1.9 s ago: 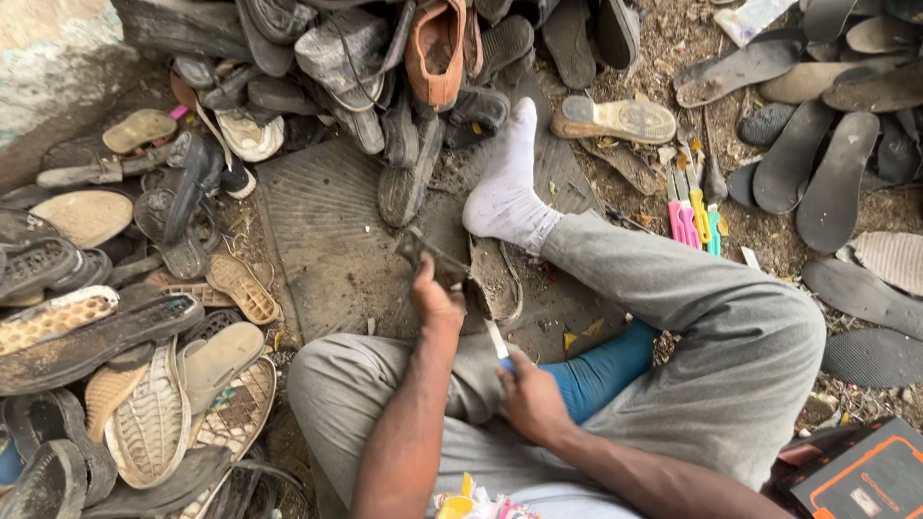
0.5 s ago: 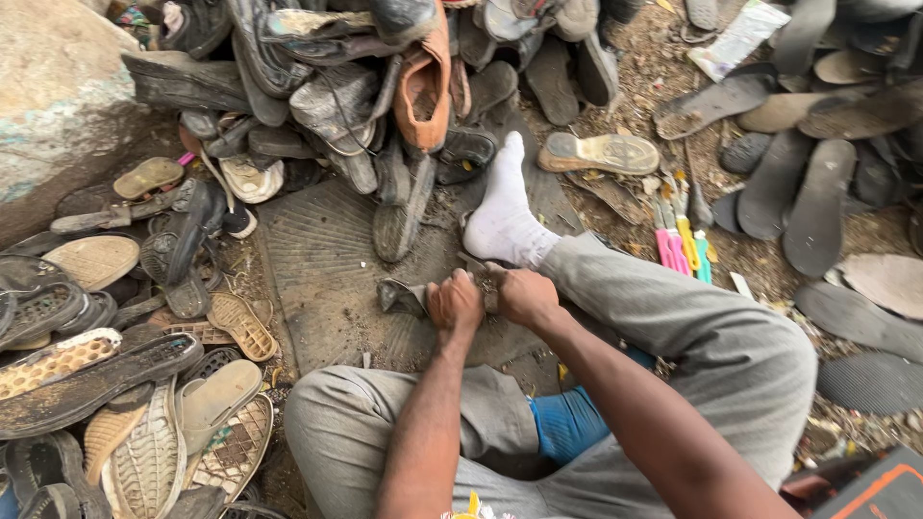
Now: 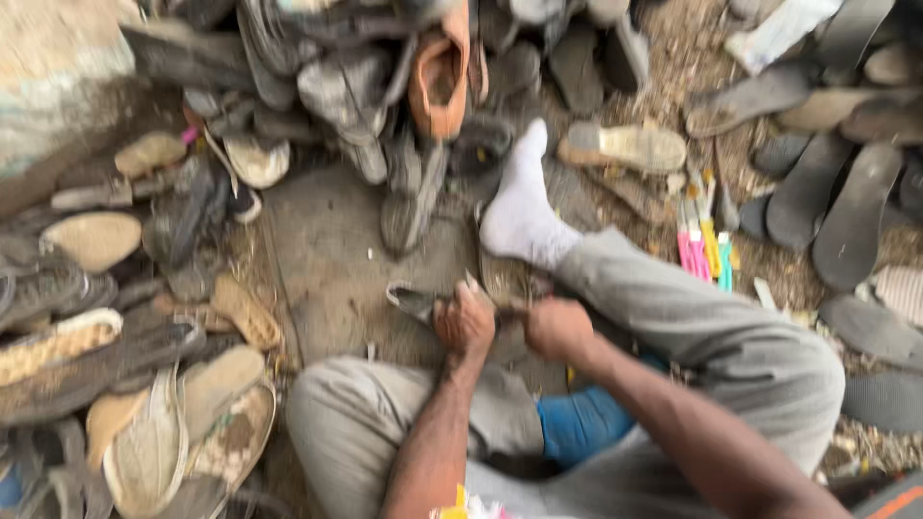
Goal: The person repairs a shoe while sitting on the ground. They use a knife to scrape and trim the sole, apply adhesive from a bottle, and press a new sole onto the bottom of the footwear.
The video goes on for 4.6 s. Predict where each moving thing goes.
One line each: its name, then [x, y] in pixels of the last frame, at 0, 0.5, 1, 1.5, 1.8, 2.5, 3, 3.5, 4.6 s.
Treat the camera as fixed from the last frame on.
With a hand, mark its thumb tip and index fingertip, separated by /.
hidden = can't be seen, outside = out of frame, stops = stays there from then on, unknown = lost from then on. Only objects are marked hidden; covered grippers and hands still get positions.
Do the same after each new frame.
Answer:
blue-handled knife: [513, 307] [564, 316] [597, 309] [576, 295] [557, 295] [540, 312] stops
worn dark shoe upper: [428, 303] [368, 276] hidden hidden hidden hidden hidden hidden hidden
worn brown shoe sole: [502, 274] [502, 274] [502, 274] [389, 306] hidden hidden hidden hidden hidden
orange slip-on shoe: [440, 79] [440, 79] [440, 79] [440, 79] [440, 79] [544, 258] [506, 320] [534, 353] [435, 304]
left hand: [474, 286]/[474, 298] [405, 224]/[395, 228] [497, 259]/[476, 263] [378, 358]/[379, 365] [356, 243]/[384, 229] [495, 341]/[486, 318] [540, 339]/[483, 263] [594, 349]/[539, 304] [403, 251]/[398, 267]
right hand: [533, 331]/[517, 320] [576, 347]/[564, 318] [596, 329]/[594, 306] [582, 318]/[579, 293] [565, 316]/[564, 294] [588, 252]/[566, 234] [527, 326]/[503, 299] [582, 291]/[557, 313] [485, 364]/[499, 354]

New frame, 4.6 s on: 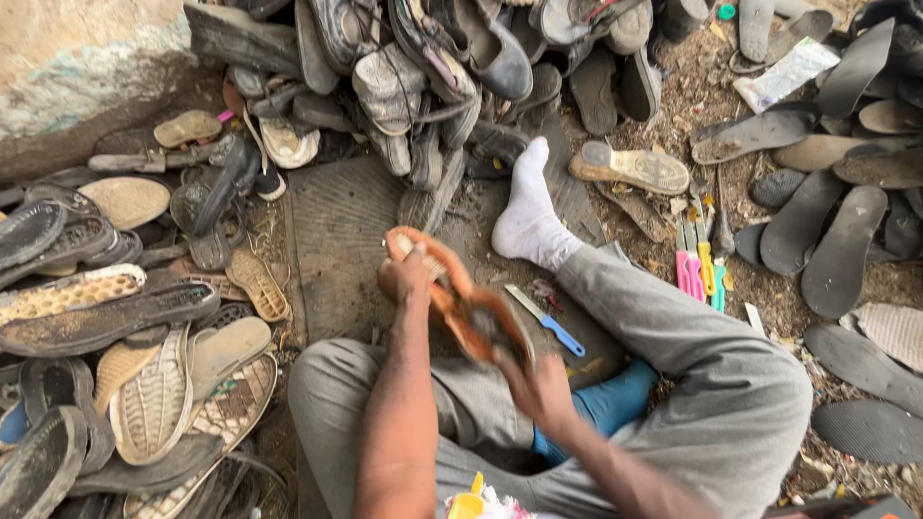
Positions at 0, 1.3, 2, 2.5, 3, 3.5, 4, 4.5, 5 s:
blue-handled knife: [547, 320] [547, 320] [547, 320] [547, 320] [553, 320] [559, 318] [555, 335] [549, 326] [521, 299]
orange slip-on shoe: [450, 293] [413, 264] [480, 282] [862, 194] hidden hidden hidden hidden hidden
orange shoe sole: [490, 329] [553, 371] hidden hidden hidden hidden hidden hidden hidden
small dark grey shoe: [425, 159] [425, 159] [425, 159] [425, 159] [437, 156] [433, 170] [456, 271] [466, 263] [474, 265]
left hand: [420, 245]/[412, 260] [446, 285]/[446, 272] [477, 279]/[427, 266] [423, 248]/[410, 241] [444, 173]/[412, 174] [440, 187]/[407, 188] [470, 301]/[436, 267] [464, 292]/[453, 277] [477, 285]/[469, 279]
right hand: [492, 354]/[505, 347] [622, 301]/[617, 291] [575, 332]/[603, 284] [594, 280]/[614, 255] [565, 349]/[573, 317] [570, 358]/[573, 336] [571, 369]/[566, 334] [546, 348]/[553, 329] [538, 320]/[538, 305]

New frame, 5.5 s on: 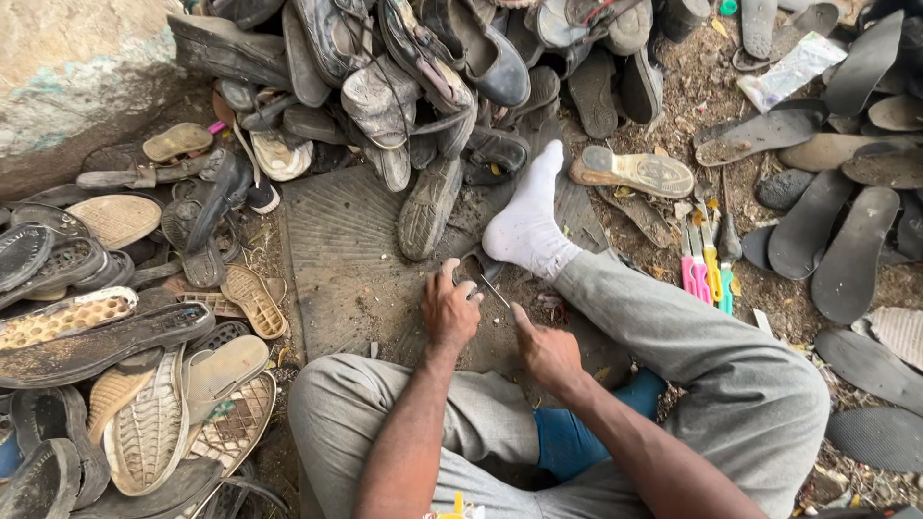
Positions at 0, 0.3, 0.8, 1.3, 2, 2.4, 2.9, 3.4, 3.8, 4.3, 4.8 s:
blue-handled knife: [500, 297] [498, 297] [498, 321] [486, 326] [501, 356] [500, 355] [511, 345] [517, 345] [530, 333] [540, 334] [522, 315]
small dark grey shoe: [473, 268] [479, 269] [482, 271] [487, 281] [495, 290] [499, 291] [516, 294] [517, 299] [499, 283] [491, 267] [457, 290]
left hand: [479, 298]/[470, 290] [480, 298]/[472, 289] [473, 291]/[468, 288] [473, 288]/[473, 286] [477, 276]/[480, 266] [478, 276]/[481, 265] [488, 310]/[487, 308] [495, 292]/[501, 298] [517, 321]/[512, 317] [529, 288]/[521, 288] [508, 285]/[500, 289]
right hand: [519, 333]/[516, 302] [504, 311]/[499, 292] [501, 331]/[497, 317] [488, 339]/[488, 328] [505, 379]/[501, 363] [496, 380]/[488, 377] [509, 360]/[500, 347] [515, 357]/[505, 361] [532, 343]/[522, 350] [535, 351]/[532, 355] [520, 322]/[521, 308]

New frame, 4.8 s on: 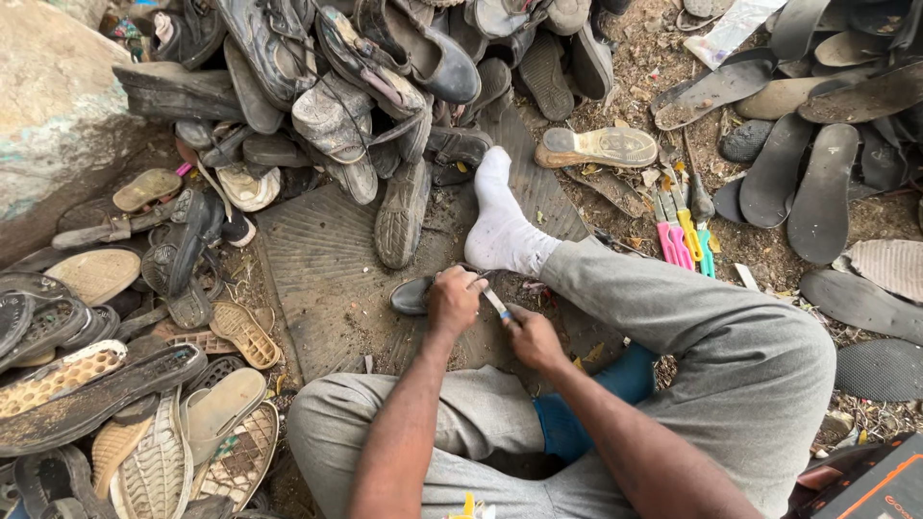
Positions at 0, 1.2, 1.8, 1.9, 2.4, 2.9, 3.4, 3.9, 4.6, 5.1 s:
blue-handled knife: [499, 307] [488, 334] [501, 308] [501, 310] [491, 316] [505, 357] [508, 419] [487, 284] [496, 329] [519, 367]
small dark grey shoe: [433, 294] [444, 294] [456, 285] [463, 279] [468, 281] [479, 280] [477, 291] [460, 291] [460, 319] [611, 250]
left hand: [485, 281]/[478, 286] [477, 291]/[460, 292] [479, 318]/[473, 315] [475, 306]/[473, 307] [472, 302]/[465, 307] [492, 297]/[494, 297] [464, 289]/[465, 295] [471, 314]/[465, 321] [465, 334]/[456, 341] [561, 263]/[542, 261]
right hand: [501, 315]/[501, 301] [494, 342]/[496, 326] [504, 315]/[506, 300] [504, 314]/[507, 298] [488, 321]/[488, 311] [507, 370]/[509, 353] [504, 428]/[504, 409] [509, 303]/[491, 286] [519, 347]/[520, 343] [542, 390]/[532, 373]

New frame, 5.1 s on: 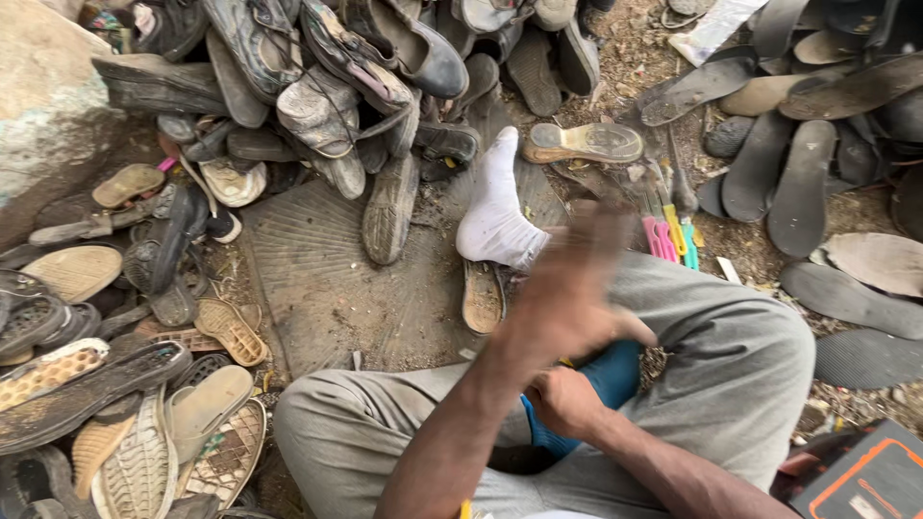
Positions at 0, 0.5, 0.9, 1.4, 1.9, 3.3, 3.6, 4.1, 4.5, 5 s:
blue-handled knife: [499, 360] [524, 402] [561, 278] [498, 299] [513, 281] [473, 298] [467, 292] [471, 336] [488, 348] [500, 358]
dusty black laced shoe: [389, 209] [389, 209] [389, 209] [376, 185] [451, 304] [447, 271] [457, 266] [463, 269] [479, 275] [500, 281]
left hand: [539, 258]/[521, 256] [464, 302]/[474, 309] [202, 399]/[210, 389] [377, 237]/[357, 230] [452, 337]/[435, 346] [453, 291]/[449, 291] [448, 286]/[443, 287] [454, 284]/[453, 284] [480, 293]/[483, 294] [489, 289]/[491, 291]
right hand: [521, 383]/[511, 367] [557, 400]/[549, 400] [574, 303]/[566, 301] [507, 315]/[511, 315] [521, 298]/[519, 297] [498, 329]/[497, 322] [486, 323]/[486, 319] [472, 338]/[479, 336] [488, 346]/[491, 352] [496, 376]/[501, 374]

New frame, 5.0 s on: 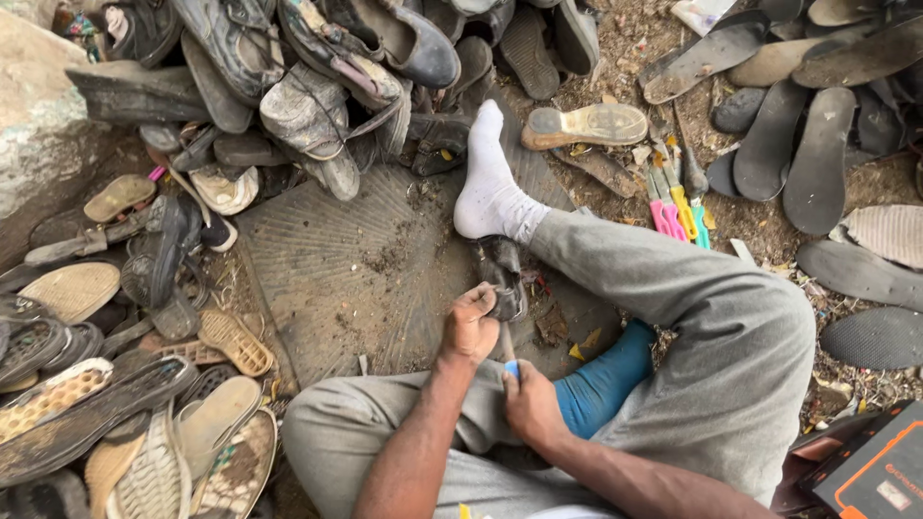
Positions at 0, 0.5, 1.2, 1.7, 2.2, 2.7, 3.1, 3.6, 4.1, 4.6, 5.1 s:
blue-handled knife: [509, 356] [542, 336] [505, 313] [507, 297] [499, 298] [505, 293] [505, 296] [502, 332] [489, 373] [502, 303] [526, 347]
dusty black laced shoe: [500, 280] [481, 280] [432, 279] [440, 316] [417, 288] [457, 315] [440, 322] [443, 321] [459, 305] [455, 275] [470, 275]
left hand: [492, 287]/[494, 289] [524, 327]/[523, 332] [498, 274]/[490, 268] [472, 255]/[466, 259] [469, 291]/[461, 287] [482, 285]/[470, 284] [476, 278]/[469, 282] [469, 274]/[464, 284] [447, 270]/[450, 283] [468, 259]/[450, 256] [472, 251]/[473, 254]
right hand: [506, 375]/[512, 372] [526, 357]/[523, 364] [504, 319]/[509, 325] [505, 299]/[507, 290] [502, 303]/[506, 296] [505, 294]/[507, 289] [513, 305]/[512, 299] [506, 347]/[505, 329] [497, 388]/[498, 381] [509, 312]/[509, 307] [532, 357]/[536, 357]

